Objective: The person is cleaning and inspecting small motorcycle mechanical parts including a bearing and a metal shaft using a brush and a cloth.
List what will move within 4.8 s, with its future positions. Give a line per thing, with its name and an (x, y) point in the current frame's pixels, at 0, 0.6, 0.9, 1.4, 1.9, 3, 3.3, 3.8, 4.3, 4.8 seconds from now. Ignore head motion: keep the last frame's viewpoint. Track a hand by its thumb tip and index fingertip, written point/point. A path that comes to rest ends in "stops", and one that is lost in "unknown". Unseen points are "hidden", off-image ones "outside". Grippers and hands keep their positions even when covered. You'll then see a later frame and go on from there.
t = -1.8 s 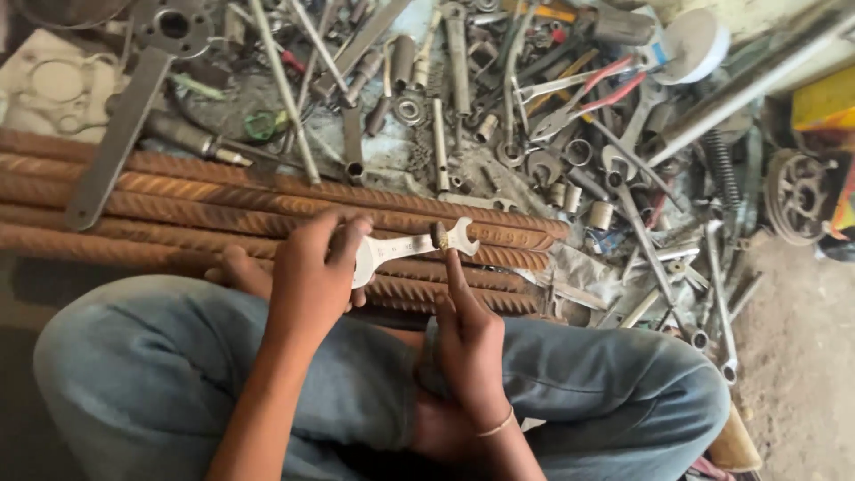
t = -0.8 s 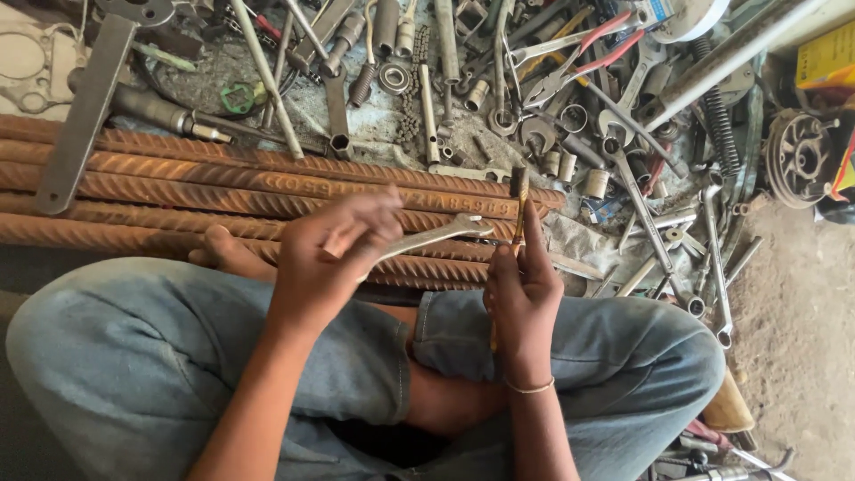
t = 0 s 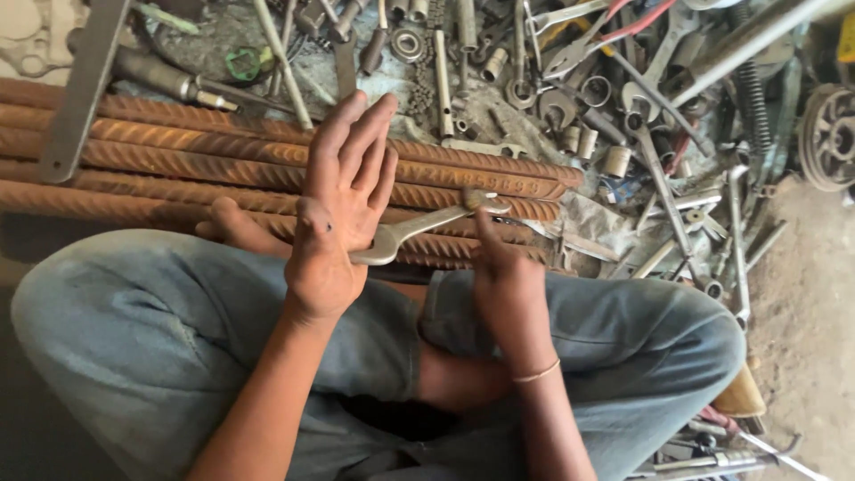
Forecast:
silver open-end wrench: (427, 223) (432, 227) (429, 229) (431, 233) (438, 225) (436, 235) (446, 231) (443, 227) (451, 241) (571, 329)
yellow toothbrush: (478, 214) (493, 216) (497, 216) (374, 275) (497, 212) (427, 257) (406, 271) (485, 220) (500, 215) (533, 172)
left hand: (313, 220)/(356, 102) (341, 233)/(383, 115) (344, 230)/(381, 113) (336, 227)/(384, 119) (359, 225)/(391, 117) (372, 226)/(357, 106) (399, 235)/(363, 104) (433, 236)/(428, 157) (455, 275)/(420, 230) (583, 475)/(594, 440)
right hand: (473, 262)/(474, 209) (488, 272)/(478, 244) (491, 273)/(478, 230) (434, 332)/(410, 273) (504, 272)/(494, 268) (459, 318)/(448, 279) (450, 325)/(443, 281) (491, 267)/(484, 210) (508, 267)/(510, 213) (516, 242)/(535, 176)

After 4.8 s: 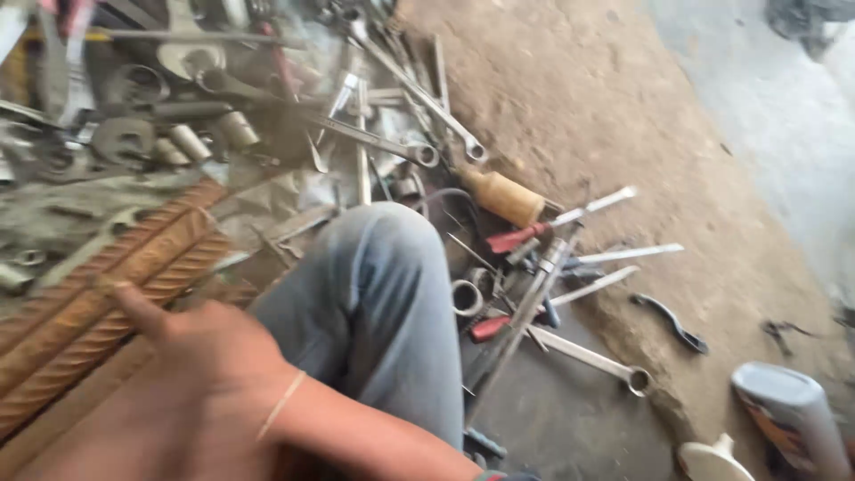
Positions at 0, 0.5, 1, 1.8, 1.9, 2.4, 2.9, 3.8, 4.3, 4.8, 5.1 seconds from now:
silver open-end wrench: (354, 332) (535, 308) (489, 321) stops
yellow toothbrush: (112, 287) (87, 360) hidden hidden hidden (52, 408) outside outside outside outside outside
dull steel socket: (168, 152) (168, 152) (121, 211) outside outside outside outside outside outside outside outside
shiny steel socket: (191, 144) (191, 144) (201, 171) (48, 399) (27, 458) outside outside outside outside outside outside
left hand: outside/(412, 436) (493, 393)/(477, 366) (205, 188)/(194, 149) (1, 433)/outside outside outside outside outside outside outside outside
right hand: (182, 354)/(127, 284) (157, 399)/(99, 353) (136, 444)/(147, 436) (126, 441)/(129, 431) (129, 441)/(127, 426) (114, 446)/(57, 401) outside outside outside outside outside

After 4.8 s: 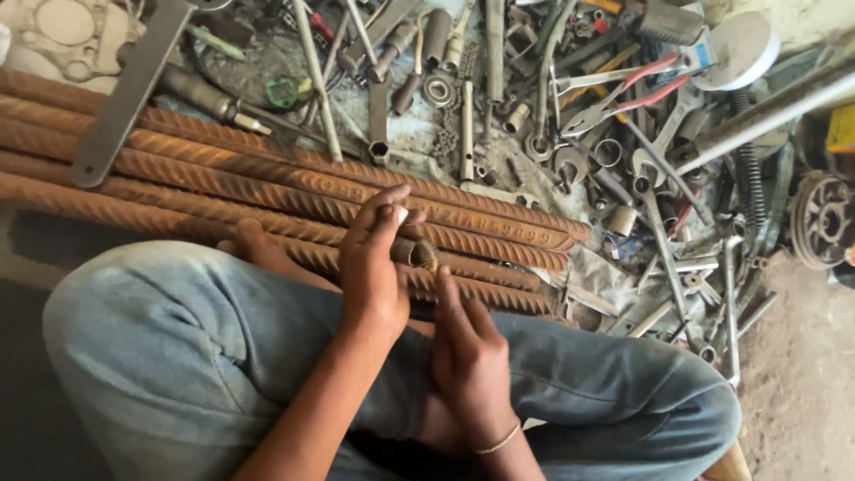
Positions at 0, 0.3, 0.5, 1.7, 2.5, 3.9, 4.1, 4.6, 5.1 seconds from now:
yellow toothbrush: (432, 265) (434, 273) (446, 272) (427, 287) (410, 300) hidden (371, 234) (541, 295) (544, 364)
dull steel socket: (406, 251) (413, 255) (415, 273) (414, 289) (397, 279) hidden hidden hidden hidden
shiny steel socket: (399, 215) (402, 215) (413, 217) (424, 225) (399, 224) (791, 447) (723, 400) (536, 335) (501, 339)
left hand: (392, 208)/(402, 190) (382, 198)/(412, 181) (391, 201)/(430, 184) (421, 225)/(436, 197) (364, 198)/(411, 203) (790, 449)/(797, 436) (729, 397)/(733, 368) (535, 348)/(538, 285) (494, 365)/(497, 287)
right hand: (443, 315)/(444, 267) (438, 322)/(445, 273) (439, 326)/(440, 276) (437, 345)/(440, 292) (434, 361)/(430, 295) (413, 335)/(420, 325) (443, 343)/(448, 329) (538, 337)/(532, 295) (544, 418)/(562, 356)

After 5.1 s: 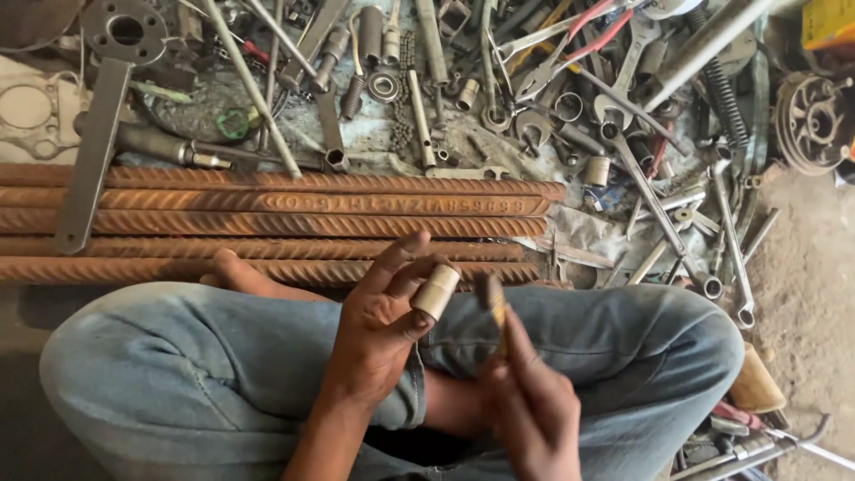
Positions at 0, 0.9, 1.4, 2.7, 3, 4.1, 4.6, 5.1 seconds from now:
yellow toothbrush: (498, 314) (454, 358) hidden (470, 442) (478, 449) hidden hidden (475, 402)
shiny steel socket: (436, 291) (454, 326) (441, 356) (473, 395) (455, 420) hidden hidden hidden
silver tubular box spanner: (421, 119) (421, 119) (421, 119) (421, 119) (421, 119) (421, 119) (403, 108) (457, 224)
left hand: (428, 314)/(428, 246) (448, 360)/(458, 265) (444, 363)/(493, 300) (462, 424)/(450, 327) (447, 463)/(439, 316) outside/(772, 427) (429, 160)/(397, 168) (404, 252)/(414, 240)
right hand: (506, 364)/(514, 303) (493, 406)/(466, 349) (511, 407)/(470, 354) (496, 449)/(455, 433) (512, 474)/(455, 455) unknown

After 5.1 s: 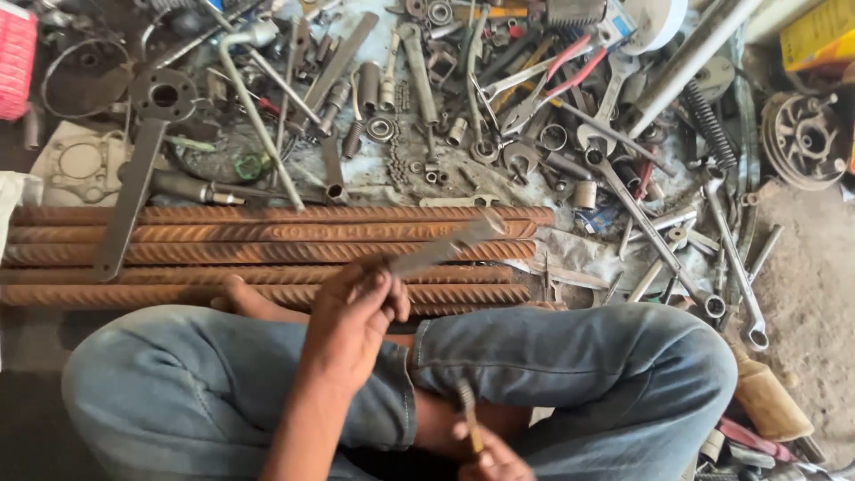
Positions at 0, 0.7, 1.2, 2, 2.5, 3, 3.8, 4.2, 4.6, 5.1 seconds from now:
yellow toothbrush: (473, 425) (457, 353) (423, 396) (406, 428) (450, 355) (419, 391) (450, 366) outside outside (471, 409)
silver tubular box spanner: (438, 250) (404, 383) (388, 376) (397, 384) (400, 406) (413, 401) (410, 406) (461, 394) (768, 470) hidden
left hand: (386, 277)/(397, 265) (381, 321)/(430, 302) (365, 315)/(407, 298) (379, 311)/(434, 304) (365, 323)/(438, 327) (374, 319)/(437, 327) (406, 336)/(439, 347) (478, 368)/(491, 331) (819, 477)/(764, 403) (450, 164)/(445, 171)
right hand: (485, 460)/(460, 432) (461, 399)/(466, 338) (439, 457)/(427, 407) (467, 452)/(404, 416) (504, 419)/(440, 381) (476, 424)/(425, 376) (513, 406)/(459, 362) outside outside (477, 445)/(473, 402)

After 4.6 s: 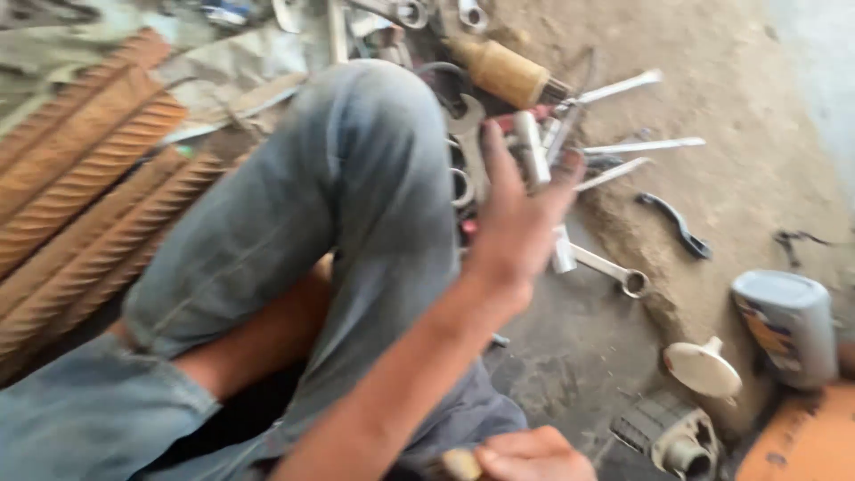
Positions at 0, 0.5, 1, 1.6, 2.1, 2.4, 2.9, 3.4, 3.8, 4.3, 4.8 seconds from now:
yellow toothbrush: (462, 465) (321, 312) (208, 311) outside (2, 417) outside (81, 352) (117, 425) (100, 425) (100, 461) outside
thin steel rod: outside outside outside (15, 384) outside outside (11, 450) outside outside outside outside
left hand: (584, 164)/(525, 116) outside outside outside outside outside outside outside outside outside outside
right hand: (492, 457)/(506, 476) (345, 338)/(321, 304) (251, 330)/(211, 300) (123, 361)/outside (170, 443)/outside (160, 476)/outside (193, 364)/(78, 350) (221, 440)/(123, 429) (187, 452)/(91, 446) outside (179, 451)/(87, 445)

